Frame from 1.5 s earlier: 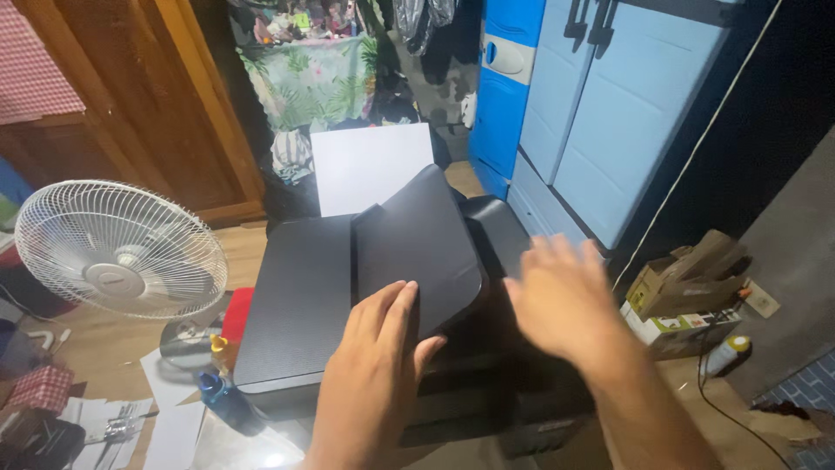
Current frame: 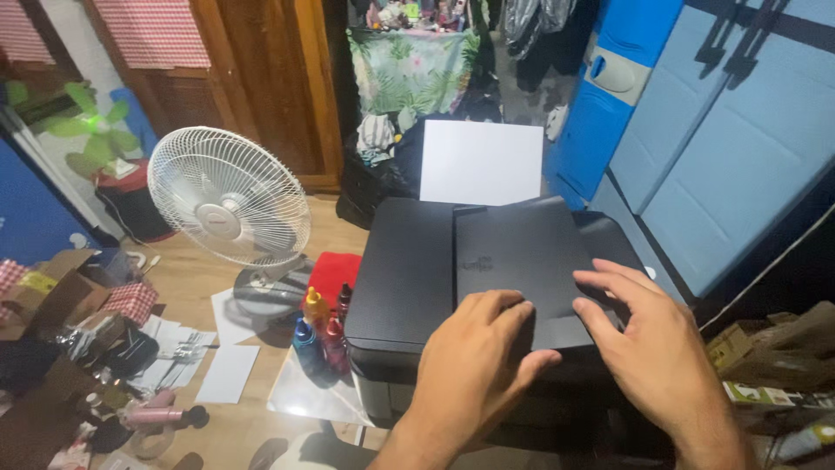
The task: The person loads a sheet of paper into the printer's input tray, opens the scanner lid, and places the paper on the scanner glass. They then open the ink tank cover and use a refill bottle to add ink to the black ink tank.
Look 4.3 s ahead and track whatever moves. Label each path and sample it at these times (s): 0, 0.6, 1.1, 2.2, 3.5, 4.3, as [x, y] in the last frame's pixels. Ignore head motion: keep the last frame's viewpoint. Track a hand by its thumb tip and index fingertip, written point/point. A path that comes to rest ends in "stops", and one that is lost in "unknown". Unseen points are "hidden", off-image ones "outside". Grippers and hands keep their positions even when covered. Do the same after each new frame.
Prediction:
left hand: [556, 358]/[527, 307] [546, 347]/[527, 320] [543, 390]/[538, 347] [454, 374]/[461, 346] [480, 371]/[471, 354] [474, 388]/[471, 353]
right hand: [577, 300]/[580, 270] [572, 312]/[576, 278] [568, 338]/[569, 309] [581, 377]/[576, 352] [547, 385]/[544, 362] [537, 384]/[533, 362]

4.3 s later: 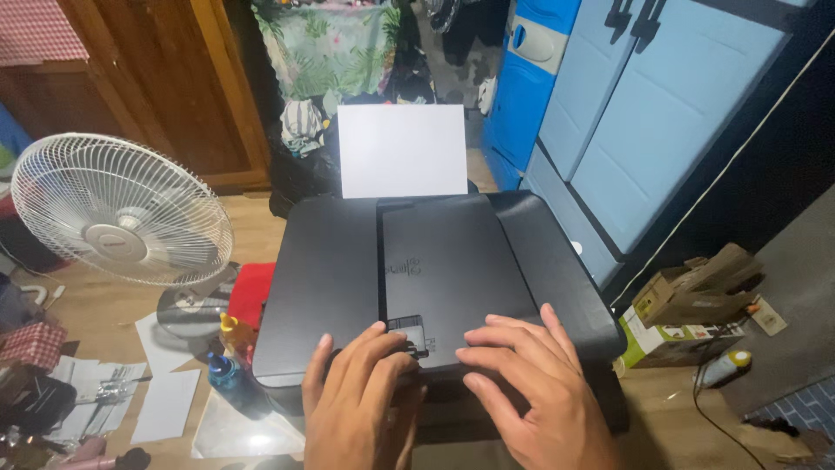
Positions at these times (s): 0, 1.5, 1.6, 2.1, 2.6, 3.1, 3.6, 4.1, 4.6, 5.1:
white paper sheet: [403, 150] [410, 158] [409, 156] [411, 156] [413, 156] [416, 157] [412, 120] [445, 31] [620, 80] [709, 163]
left hand: [414, 396]/[405, 362] [375, 137]/[328, 109] [365, 139]/[324, 113] [362, 141]/[334, 99] [370, 147]/[343, 109] [377, 137]/[352, 94] [354, 94]/[339, 89] outside [518, 118]/[494, 52] [517, 328]/[545, 331]
right hand: [476, 382]/[470, 361] [458, 153]/[473, 119] [460, 149]/[471, 104] [457, 143]/[449, 102] [459, 140]/[452, 112] [441, 145]/[444, 127] [458, 82]/[458, 65] [497, 53]/[493, 58] [626, 127]/[620, 120] [714, 208]/[715, 271]

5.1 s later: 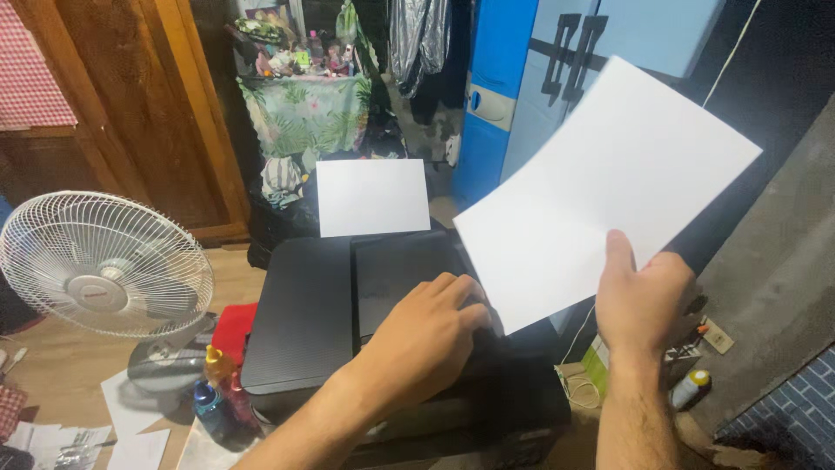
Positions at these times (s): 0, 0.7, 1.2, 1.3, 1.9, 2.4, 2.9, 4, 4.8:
white paper sheet: [600, 196] [573, 236] [589, 262] [588, 260] [576, 261] [564, 238] [535, 265] [515, 272] [502, 268]
left hand: [462, 332]/[484, 333] [527, 331]/[533, 309] [521, 330]/[529, 290] [522, 331]/[529, 292] [523, 346]/[526, 308] [548, 329]/[521, 297] [542, 319]/[519, 280] [522, 335]/[506, 318] [523, 334]/[501, 319]
right hand: [614, 231]/[623, 281] [563, 273]/[569, 290] [599, 255]/[588, 247] [608, 255]/[592, 256] [623, 209]/[616, 215] [602, 223]/[598, 208] [572, 249]/[565, 226] [548, 273]/[540, 256] [532, 273]/[526, 251]

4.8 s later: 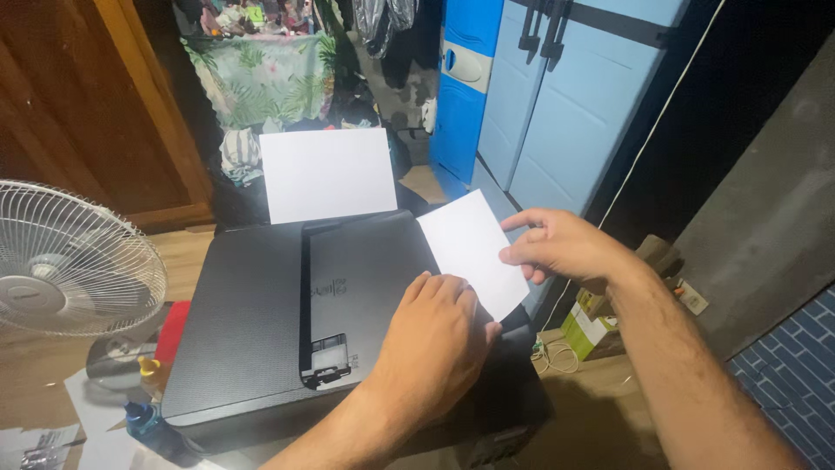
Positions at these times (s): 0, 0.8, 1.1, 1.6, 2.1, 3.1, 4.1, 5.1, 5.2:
white paper sheet: [472, 252] [478, 268] [479, 270] [480, 272] [455, 279] stops
left hand: [492, 330]/[468, 312] [478, 335]/[466, 310] [475, 340]/[464, 319] [469, 334]/[460, 301] [418, 395]/[405, 330] [378, 395]/[347, 329] [333, 413]/[333, 382] [330, 409]/[331, 389] [329, 411]/[330, 390]
right hand: [504, 257]/[500, 231] [498, 265]/[498, 235] [495, 264]/[498, 238] [496, 248]/[509, 227] [444, 333]/[448, 292] [414, 357]/[414, 321] [403, 397]/[405, 379] [389, 409]/[384, 373] [392, 409]/[387, 374]

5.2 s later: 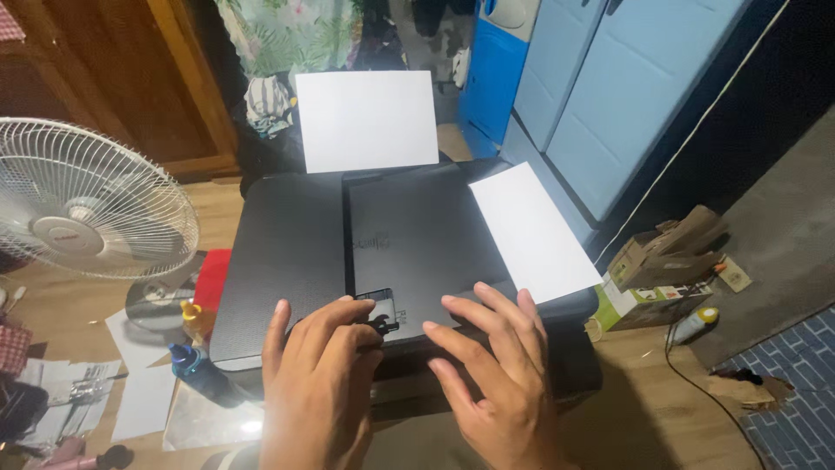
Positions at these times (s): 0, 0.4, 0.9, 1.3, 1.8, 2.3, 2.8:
black scanner lid with white lining: [398, 257] [398, 257] [398, 257] [397, 255] [400, 247] [400, 223] [391, 173]
left hand: [371, 361]/[373, 340] [369, 365]/[372, 342] [372, 360]/[371, 339] [384, 356]/[376, 337] [380, 321]/[376, 303] [375, 257]/[362, 250] [383, 212]/[340, 155]
right hand: [435, 363]/[433, 327] [444, 362]/[437, 331] [443, 365]/[436, 331] [436, 364]/[431, 329] [426, 361]/[426, 292] [456, 287]/[425, 227] [438, 207]/[417, 125]

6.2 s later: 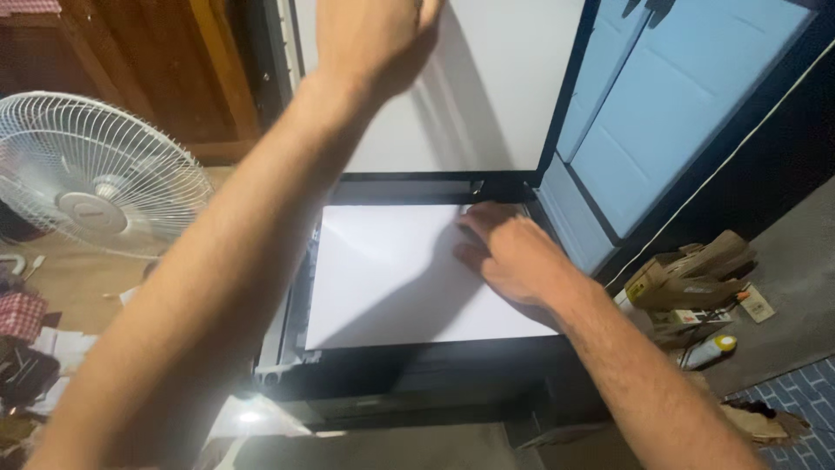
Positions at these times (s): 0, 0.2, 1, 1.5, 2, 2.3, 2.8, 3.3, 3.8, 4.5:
white paper sheet: [424, 274] [430, 273] [431, 263] [431, 267] [423, 270] [420, 275] [417, 287] [400, 289] [402, 122] [436, 142]
right hand: [468, 256]/[487, 251] [472, 246]/[466, 213] [484, 262]/[514, 212] [507, 266]/[526, 232] [514, 273]/[525, 243] [519, 284]/[523, 252] [550, 287]/[547, 253] [657, 279]/[625, 243] [496, 225]/[493, 213] [498, 230]/[491, 219]

